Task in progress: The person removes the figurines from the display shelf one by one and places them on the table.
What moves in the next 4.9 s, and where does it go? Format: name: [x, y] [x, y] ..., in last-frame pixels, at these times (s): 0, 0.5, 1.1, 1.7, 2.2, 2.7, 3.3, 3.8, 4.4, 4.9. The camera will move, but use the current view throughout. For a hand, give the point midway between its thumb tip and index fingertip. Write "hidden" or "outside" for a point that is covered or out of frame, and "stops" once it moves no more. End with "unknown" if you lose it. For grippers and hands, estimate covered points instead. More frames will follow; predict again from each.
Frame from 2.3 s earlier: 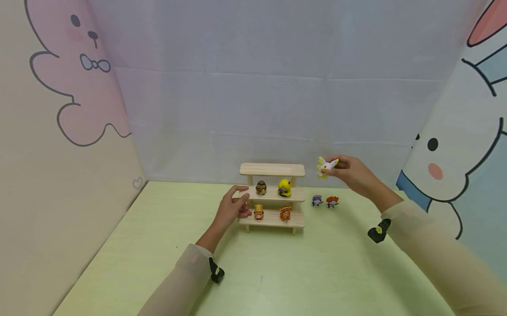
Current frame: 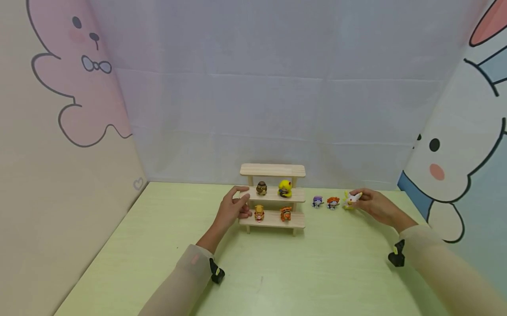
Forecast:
right hand: [349, 199] [349, 199] [349, 198] [351, 189] [349, 178] [339, 173] [324, 173] [309, 180] [299, 185] [285, 187]

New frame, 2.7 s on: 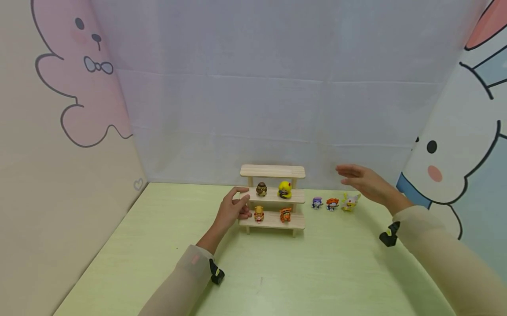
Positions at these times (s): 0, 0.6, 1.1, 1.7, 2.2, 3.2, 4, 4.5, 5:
yellow and black figurine: [285, 190] [285, 190] [285, 190] [285, 190] [285, 190] [283, 188] [291, 190] [304, 191] [314, 196]
right hand: [338, 174] [324, 174] [309, 180] [299, 186] [285, 187] [280, 183] [288, 184] [303, 185] [312, 189]

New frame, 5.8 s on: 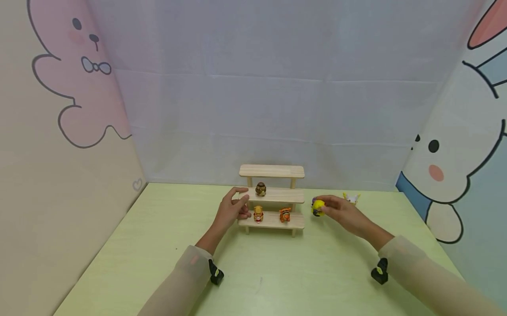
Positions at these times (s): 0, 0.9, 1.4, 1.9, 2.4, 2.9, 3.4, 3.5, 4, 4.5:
right hand: [317, 202] [317, 210] [318, 210] [318, 206] [317, 196] [305, 191] [289, 190] [286, 190] [275, 189] [266, 186]

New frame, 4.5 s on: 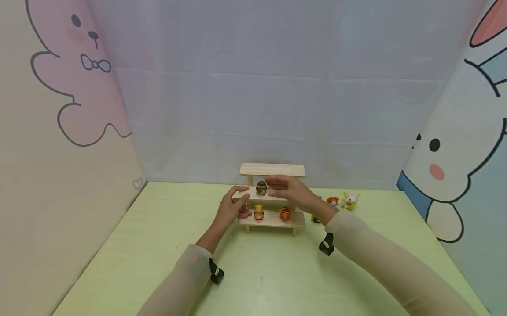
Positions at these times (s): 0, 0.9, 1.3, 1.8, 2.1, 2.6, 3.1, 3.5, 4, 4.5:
small brown figurine: [261, 188] [261, 188] [261, 188] [264, 189] [270, 190] [280, 192] [293, 193] [307, 194] [323, 198] [333, 206]
right hand: [266, 185] [257, 185] [258, 185] [261, 185] [267, 186] [278, 187] [292, 189] [306, 191] [321, 196] [333, 203]

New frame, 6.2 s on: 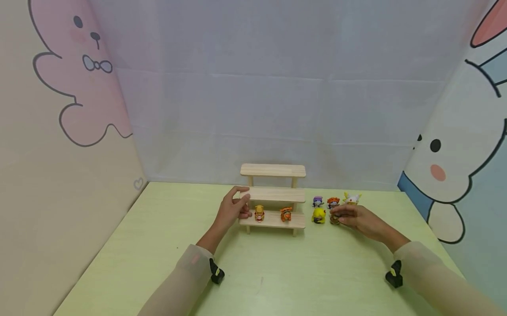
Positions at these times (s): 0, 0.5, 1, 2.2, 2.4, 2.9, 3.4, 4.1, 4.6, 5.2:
right hand: [333, 215] [334, 214] [335, 211] [320, 203] [316, 206] [302, 213] [291, 213] [283, 212] stops

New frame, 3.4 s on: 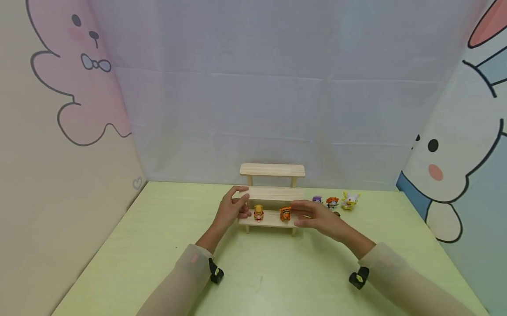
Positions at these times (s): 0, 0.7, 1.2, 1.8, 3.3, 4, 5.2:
orange and red figurine: [285, 213] [285, 214] [285, 214] [287, 212] [333, 206] [347, 209] [355, 217]
right hand: [290, 213] [283, 212] [282, 213] [285, 211] [332, 204] [346, 205] [352, 213]

